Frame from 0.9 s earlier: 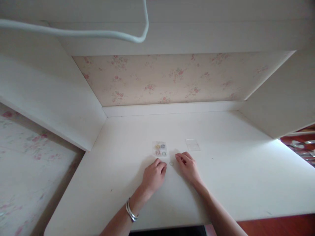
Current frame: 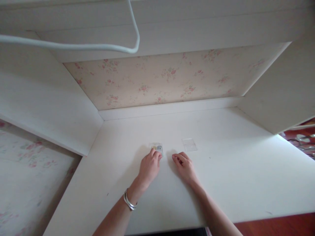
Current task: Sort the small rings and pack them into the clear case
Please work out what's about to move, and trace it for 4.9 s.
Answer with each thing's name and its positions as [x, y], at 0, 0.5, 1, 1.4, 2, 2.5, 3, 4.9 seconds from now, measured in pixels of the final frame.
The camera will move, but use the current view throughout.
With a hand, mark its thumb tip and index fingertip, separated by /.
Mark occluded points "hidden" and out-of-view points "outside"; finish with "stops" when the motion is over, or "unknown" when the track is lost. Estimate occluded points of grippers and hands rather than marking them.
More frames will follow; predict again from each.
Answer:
clear plastic ring case: [157, 150] [157, 150] [157, 151] [157, 151] [158, 154] [158, 156] [157, 155] [159, 158]
clear plastic lid: [190, 145] [190, 145] [190, 145] [179, 147] [162, 151] [158, 154] [158, 154] [159, 158]
left hand: [160, 157]/[161, 158] [151, 152]/[153, 151] [151, 156]/[150, 149] [150, 155]/[152, 150] [152, 158]/[152, 150] [157, 163]/[154, 151] [156, 163]/[154, 151] [159, 166]/[155, 151]
right hand: [174, 157]/[172, 158] [173, 157]/[171, 158] [182, 147]/[186, 140] [186, 146]/[186, 143] [169, 146]/[168, 147] [166, 152]/[165, 156] [165, 153]/[163, 150] unknown

